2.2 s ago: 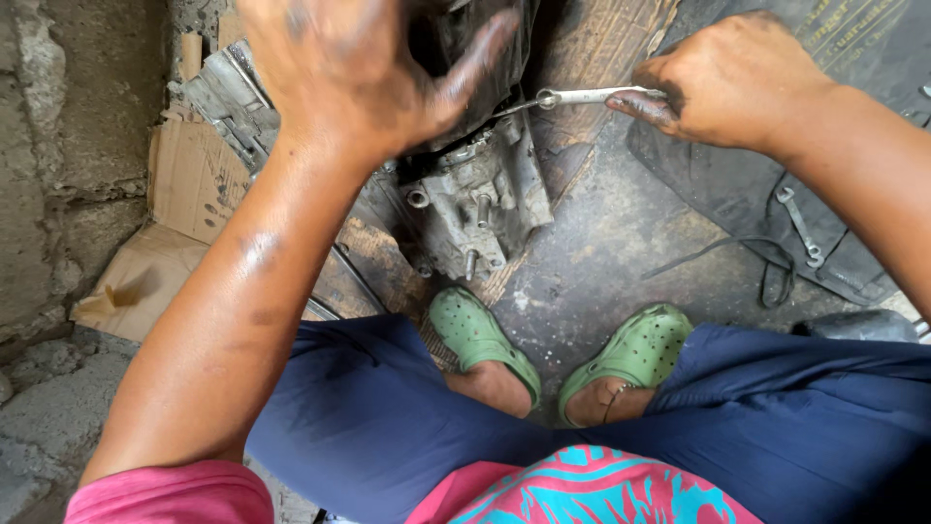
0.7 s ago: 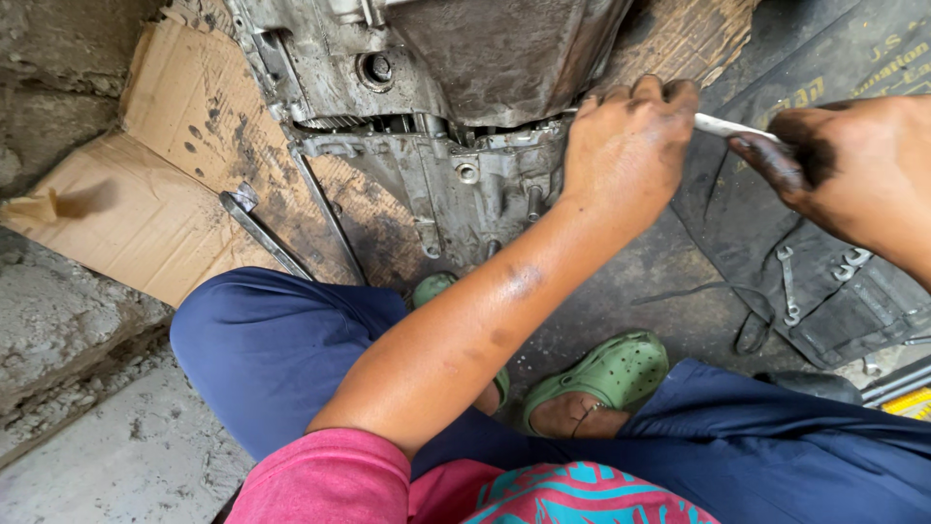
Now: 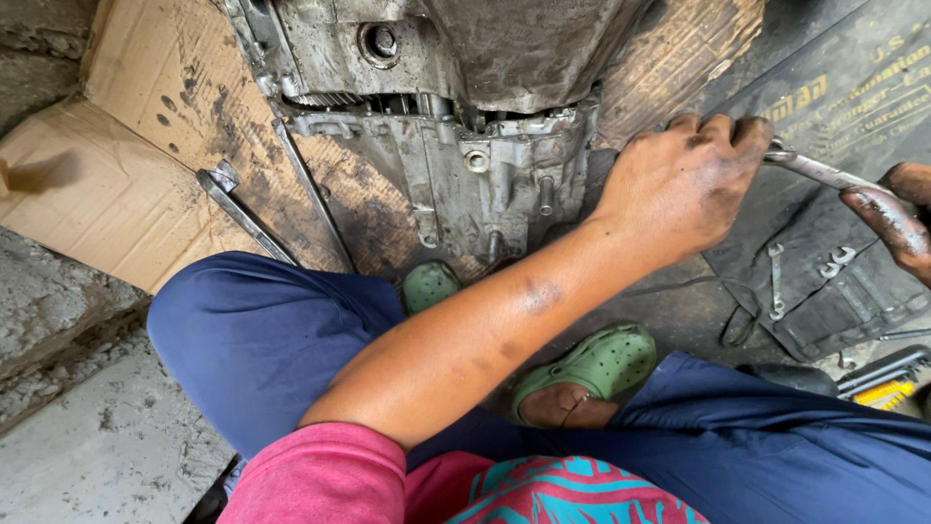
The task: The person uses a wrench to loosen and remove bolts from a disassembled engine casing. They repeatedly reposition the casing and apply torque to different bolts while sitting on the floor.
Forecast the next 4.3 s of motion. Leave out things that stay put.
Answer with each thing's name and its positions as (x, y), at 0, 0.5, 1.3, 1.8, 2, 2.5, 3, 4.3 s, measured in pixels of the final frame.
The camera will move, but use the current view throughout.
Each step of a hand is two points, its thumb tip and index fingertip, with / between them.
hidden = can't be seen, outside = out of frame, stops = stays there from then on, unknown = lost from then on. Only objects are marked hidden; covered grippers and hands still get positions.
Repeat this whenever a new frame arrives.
large silver combination wrench: (841, 179) (812, 182) (832, 189) (872, 175) (850, 190) (858, 203) (879, 186) (800, 168)
small silver combination wrench: (706, 148) (678, 125) (714, 139) (721, 130) (730, 137) (734, 135) (740, 116) (730, 82)
left hand: (725, 180)/(744, 137) (711, 168)/(727, 135) (684, 181)/(730, 121) (679, 162)/(721, 113) (680, 163)/(729, 116) (696, 163)/(728, 123) (691, 145)/(719, 107) (699, 110)/(702, 85)
right hand: (829, 209)/(859, 239) (823, 207)/(844, 225) (852, 214)/(849, 215) (896, 203)/(903, 210) (888, 219)/(878, 227) (880, 228)/(867, 246) (884, 220)/(904, 217) (829, 191)/(751, 219)

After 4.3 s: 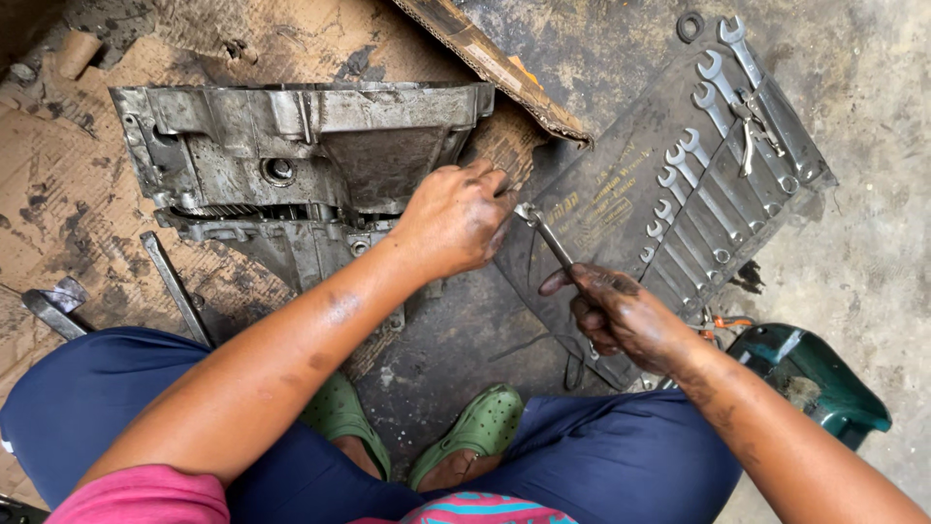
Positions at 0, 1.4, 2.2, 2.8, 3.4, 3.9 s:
large silver combination wrench: (563, 258) (586, 261) (575, 267) (557, 222) (546, 211) (527, 203)
small silver combination wrench: (516, 210) hidden hidden (474, 208) hidden hidden
left hand: (502, 226)/(501, 211) (511, 258)/(501, 258) (514, 272)/(499, 261) (534, 232)/(521, 203) (518, 215)/(507, 207) (507, 190)/(505, 186)
right hand: (579, 270)/(547, 291) (588, 268)/(612, 277) (578, 270)/(605, 271) (573, 231)/(592, 238) (554, 216)/(534, 205) (541, 203)/(511, 195)

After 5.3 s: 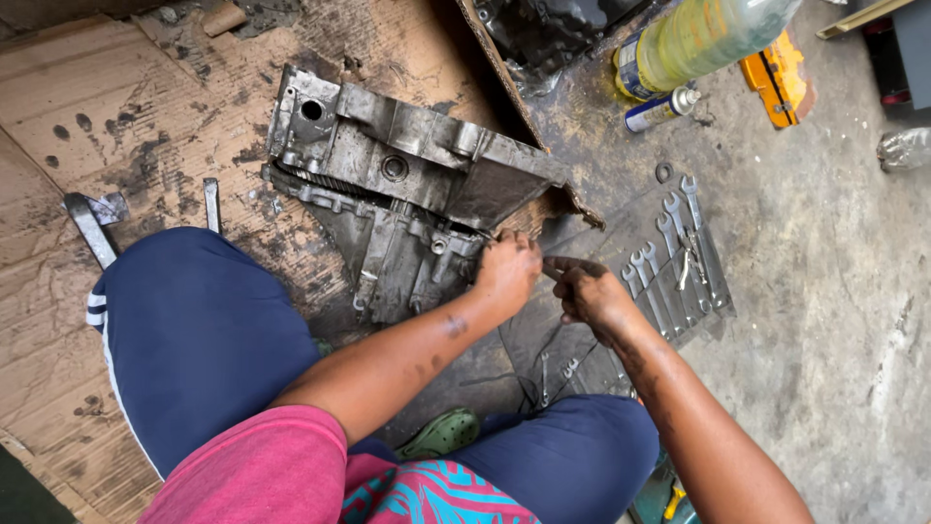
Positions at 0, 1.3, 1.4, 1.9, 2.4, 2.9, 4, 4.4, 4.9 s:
large silver combination wrench: (556, 274) (548, 270) (548, 272) (534, 288) (553, 273) (548, 276) (540, 262) (536, 261) (543, 262)
left hand: (526, 266)/(524, 249) (522, 270)/(518, 259) (522, 270)/(518, 260) (516, 272)/(512, 266) (520, 268)/(517, 269) (518, 271)/(512, 270) (492, 252)/(503, 228) (490, 187)/(499, 159) (470, 260)/(479, 247)
right hand: (567, 274)/(546, 262) (566, 264)/(538, 263) (564, 268)/(541, 271) (545, 292)/(531, 300) (568, 269)/(556, 278) (560, 279)/(551, 293) (597, 260)/(579, 283) (577, 261)/(563, 280) (596, 274)/(577, 291)

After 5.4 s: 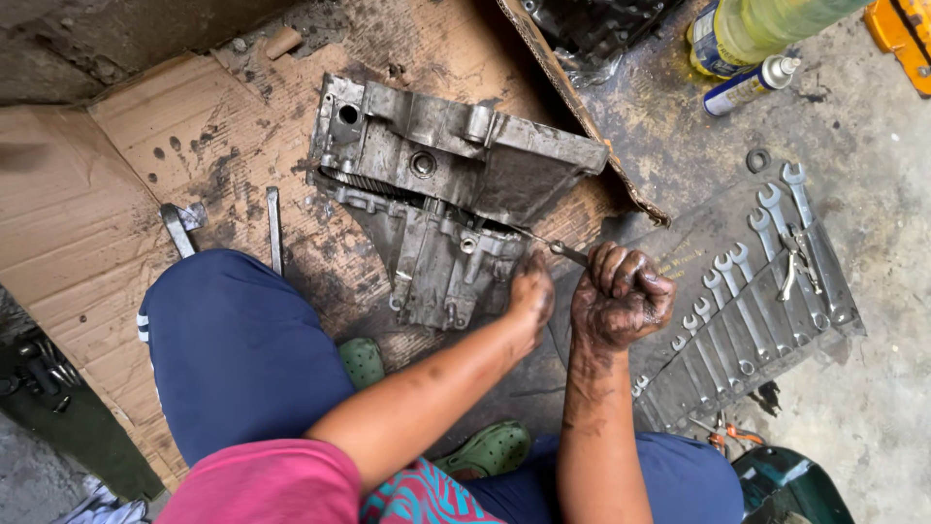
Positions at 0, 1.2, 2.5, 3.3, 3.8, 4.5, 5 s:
left hand: (540, 263)/(549, 255) (522, 247)/(594, 277) (520, 247)/(596, 283) (552, 227)/(592, 196) (538, 227)/(598, 155) (529, 222)/(590, 174) (527, 229)/(588, 184)
right hand: (654, 273)/(627, 293) (650, 297)/(623, 316) (658, 292)/(633, 318) (628, 259)/(610, 291) (613, 237)/(596, 252) (612, 233)/(601, 248) (618, 220)/(600, 238)

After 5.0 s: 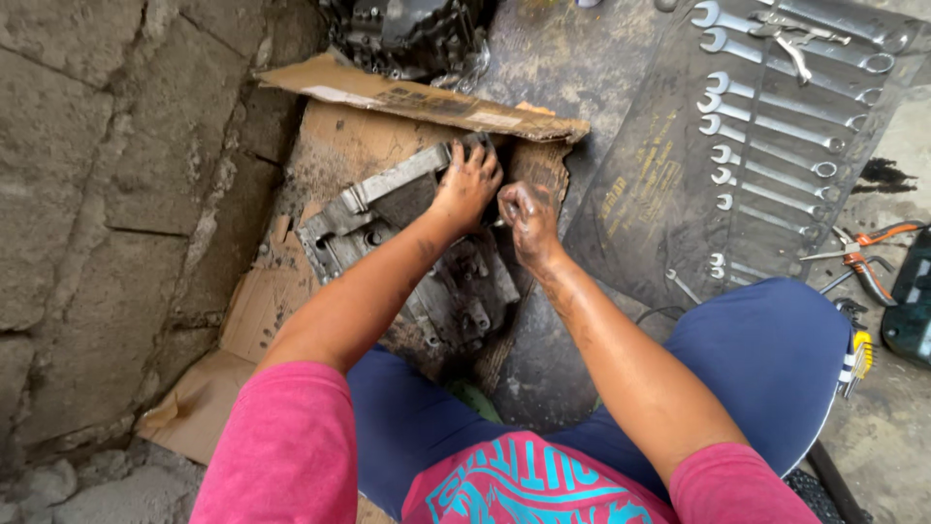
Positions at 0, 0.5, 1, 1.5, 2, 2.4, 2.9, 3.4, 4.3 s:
large silver combination wrench: (508, 217) (504, 225) (513, 229) (512, 227) (517, 218) (515, 225) (517, 232) (528, 228) (553, 215)
left hand: (486, 228)/(502, 163) (485, 226)/(499, 169) (484, 204)/(485, 143) (479, 224)/(487, 147) (481, 222)/(489, 147) (481, 218)/(489, 147) (481, 216)/(488, 149) (505, 230)/(504, 225) (512, 231)/(504, 217)
right hand: (503, 179)/(502, 201) (508, 205)/(502, 219) (531, 213)/(534, 242) (528, 205)/(528, 229) (534, 189)/(534, 206) (536, 194)/(535, 210) (539, 215)/(541, 238) (550, 194)/(547, 213) (584, 167)/(590, 202)

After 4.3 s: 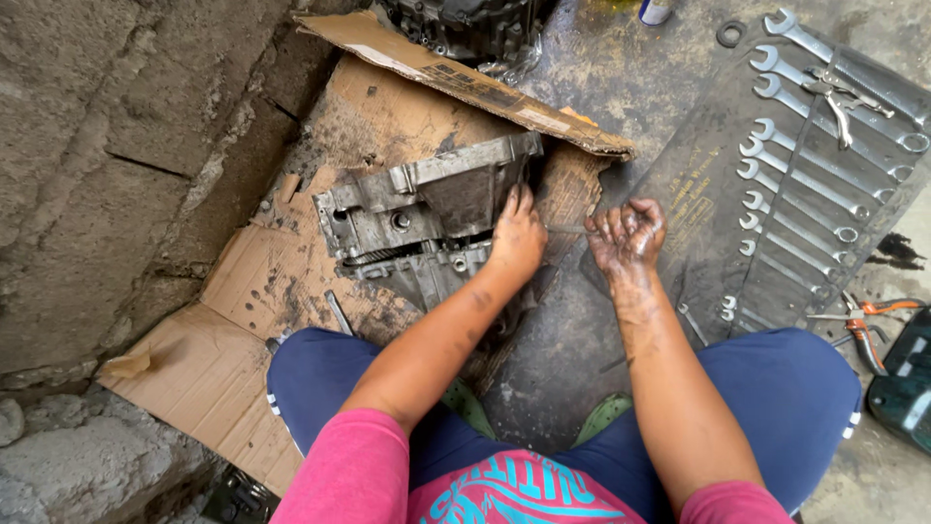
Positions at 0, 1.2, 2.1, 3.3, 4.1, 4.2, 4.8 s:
large silver combination wrench: (596, 229) (624, 209) hidden hidden hidden hidden hidden
left hand: (542, 235)/(535, 219) (590, 223)/(565, 220) (561, 215)/(552, 194) (562, 215)/(561, 206) (570, 222)/(566, 223) (567, 222)/(564, 221) (573, 229)/(573, 229)
right hand: (640, 186)/(640, 223) (646, 163)/(651, 190) (577, 195)/(581, 221) (564, 225)/(562, 214) (563, 213)/(551, 222) (563, 211)/(552, 221) (556, 237)/(559, 216)

